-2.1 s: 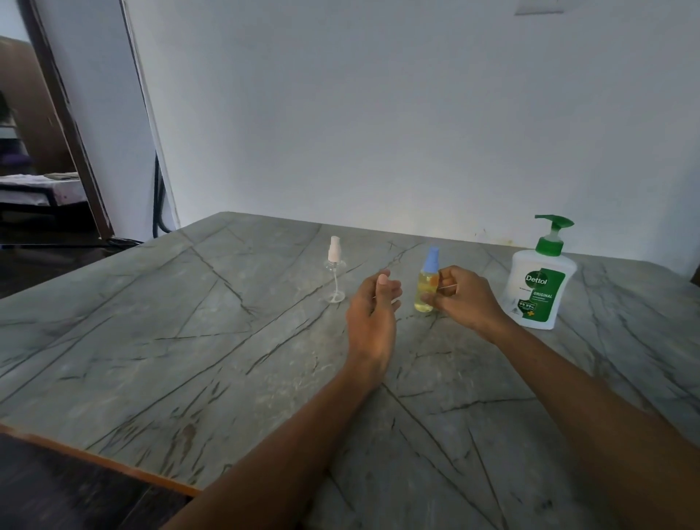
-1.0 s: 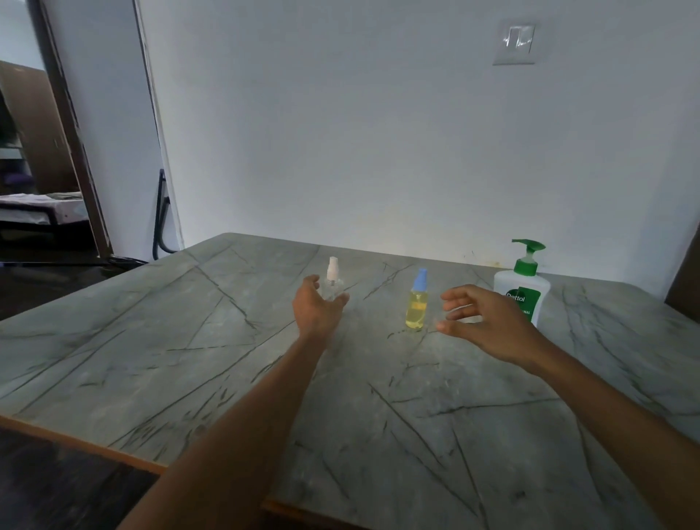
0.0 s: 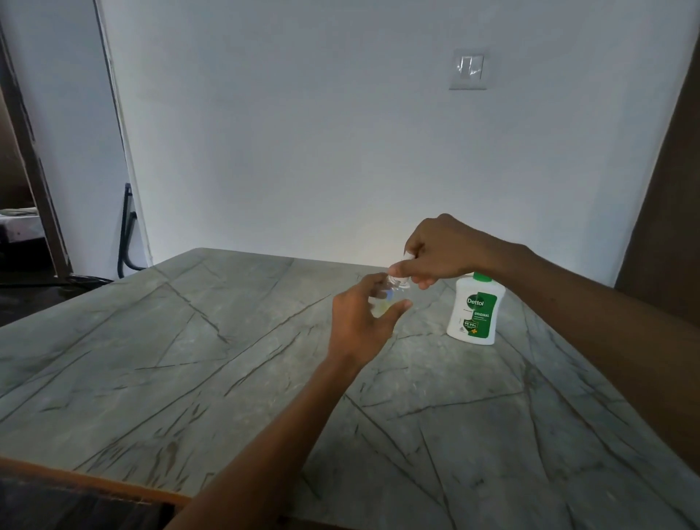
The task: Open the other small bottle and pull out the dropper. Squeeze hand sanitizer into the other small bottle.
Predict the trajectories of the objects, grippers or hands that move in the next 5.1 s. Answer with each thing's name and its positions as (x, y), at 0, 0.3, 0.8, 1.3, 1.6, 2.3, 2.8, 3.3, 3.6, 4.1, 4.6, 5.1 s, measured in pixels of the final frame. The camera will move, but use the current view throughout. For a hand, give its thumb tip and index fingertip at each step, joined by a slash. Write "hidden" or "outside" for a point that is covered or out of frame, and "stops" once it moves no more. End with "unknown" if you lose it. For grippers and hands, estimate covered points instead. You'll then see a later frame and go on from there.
small clear plastic bottle: (390, 293) (386, 297) (387, 303) (383, 301) (382, 303) (386, 303) (374, 303) (340, 296) (342, 295) (345, 296) (344, 296) (358, 301)
white dropper cap with tube: (407, 262) (402, 264) (401, 273) (394, 275) (397, 272) (400, 274) (424, 238) (430, 297) (406, 324) (399, 335) (401, 339) (407, 342)
left hand: (411, 298)/(389, 273) (406, 303)/(388, 281) (403, 305)/(395, 290) (403, 301)/(390, 279) (404, 302)/(390, 282) (406, 306)/(390, 286) (391, 307)/(375, 288) (353, 292)/(335, 284) (355, 293)/(335, 284) (356, 292)/(336, 283) (357, 292)/(336, 283) (371, 300)/(351, 288)
right hand: (387, 269)/(418, 276) (384, 275)/(404, 281) (401, 284)/(395, 288) (385, 271)/(382, 267) (396, 285)/(387, 279) (404, 294)/(385, 271) (425, 252)/(414, 242) (427, 305)/(423, 294) (400, 330)/(402, 322) (395, 340)/(397, 332) (402, 333)/(407, 318) (491, 277)/(503, 255)

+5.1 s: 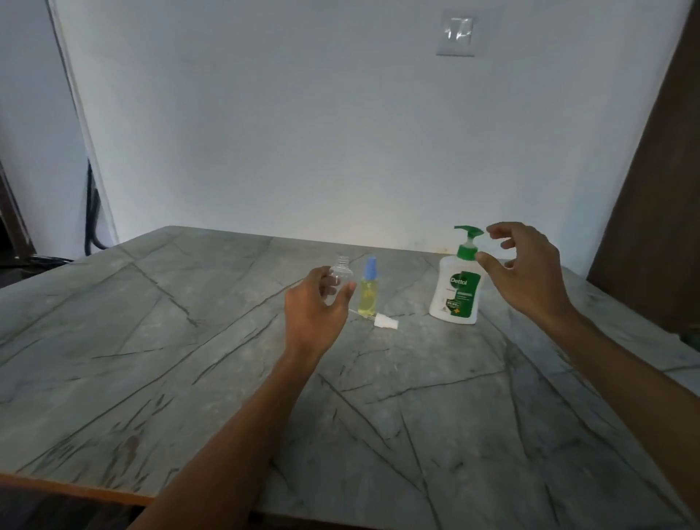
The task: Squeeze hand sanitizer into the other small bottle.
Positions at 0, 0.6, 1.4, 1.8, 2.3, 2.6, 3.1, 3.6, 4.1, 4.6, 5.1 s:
small clear plastic bottle: (338, 281) (347, 284) (360, 292) (372, 311) (372, 309) (368, 310) (365, 310) (369, 311) (369, 309) (371, 314) (366, 309)
white and green Dettol pump bottle: (458, 286) (460, 284) (474, 313) (490, 349) (465, 349) (460, 350) (454, 348) stops
left hand: (352, 280)/(331, 267) (366, 285)/(347, 269) (380, 292)/(362, 269) (395, 322)/(381, 291) (390, 317)/(378, 282) (385, 314)/(374, 279) (379, 310)/(369, 280) (385, 316)/(373, 282) (386, 315)/(373, 280) (389, 319)/(376, 284) (384, 316)/(371, 282)
right hand: (478, 255)/(490, 232) (447, 272)/(473, 223) (448, 308)/(466, 235) (450, 343)/(460, 258) (421, 345)/(414, 269) (414, 351)/(400, 269) (400, 343)/(395, 278) (403, 342)/(398, 279) (404, 346)/(399, 276) (401, 344)/(400, 285) (398, 342)/(396, 274)

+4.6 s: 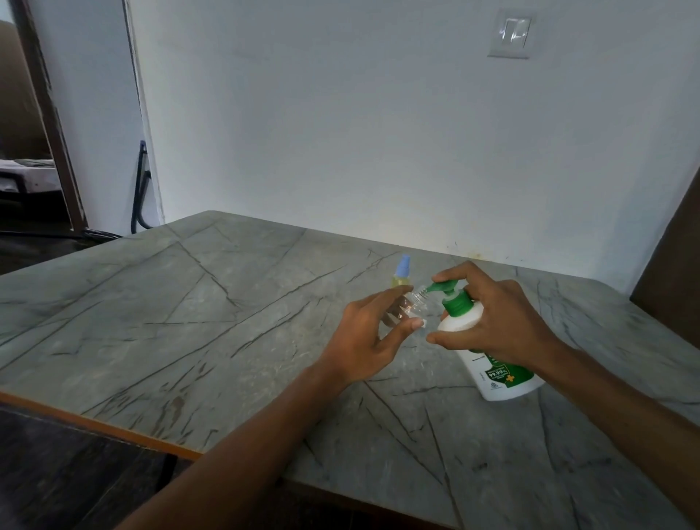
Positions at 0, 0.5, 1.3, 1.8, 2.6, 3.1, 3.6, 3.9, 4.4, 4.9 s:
right hand: (431, 341)/(436, 283) (429, 339)/(433, 273) (430, 343)/(431, 273) (429, 345)/(433, 271) (432, 346)/(435, 272) (430, 347)/(435, 271) (433, 345)/(437, 285) (429, 346)/(432, 274) (431, 342)/(435, 268) (433, 341)/(439, 281)

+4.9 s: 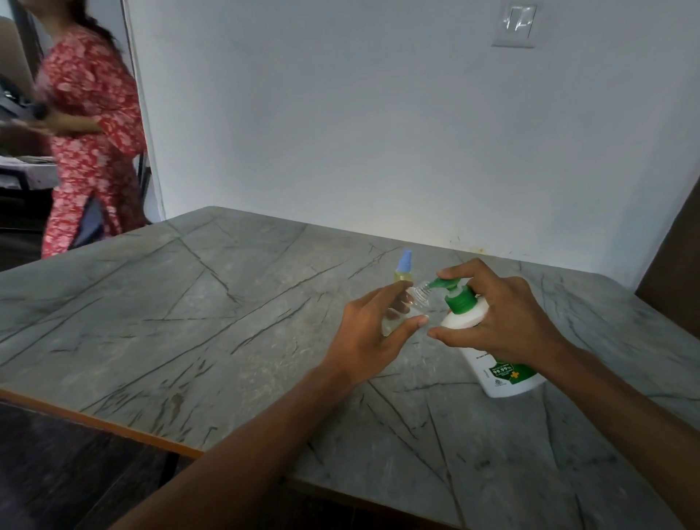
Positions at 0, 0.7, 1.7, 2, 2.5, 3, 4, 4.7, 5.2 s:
right hand: (435, 337)/(441, 276) (433, 346)/(439, 261) (435, 337)/(442, 264) (436, 344)/(443, 262) (436, 339)/(442, 272) (437, 336)/(444, 261) (435, 338)/(446, 275) (435, 335)/(443, 261) (434, 333)/(447, 274)

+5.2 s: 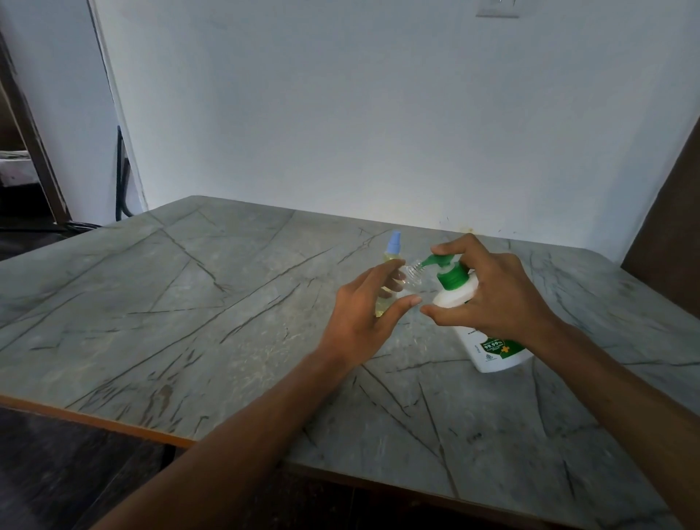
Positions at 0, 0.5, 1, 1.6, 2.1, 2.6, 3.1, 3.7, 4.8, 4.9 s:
right hand: (424, 312)/(435, 252) (427, 322)/(434, 233) (428, 317)/(432, 242) (427, 317)/(433, 240) (428, 316)/(429, 238) (425, 317)/(430, 252) (427, 318)/(432, 234) (429, 318)/(428, 243) (431, 318)/(434, 240) (430, 318)/(433, 240)

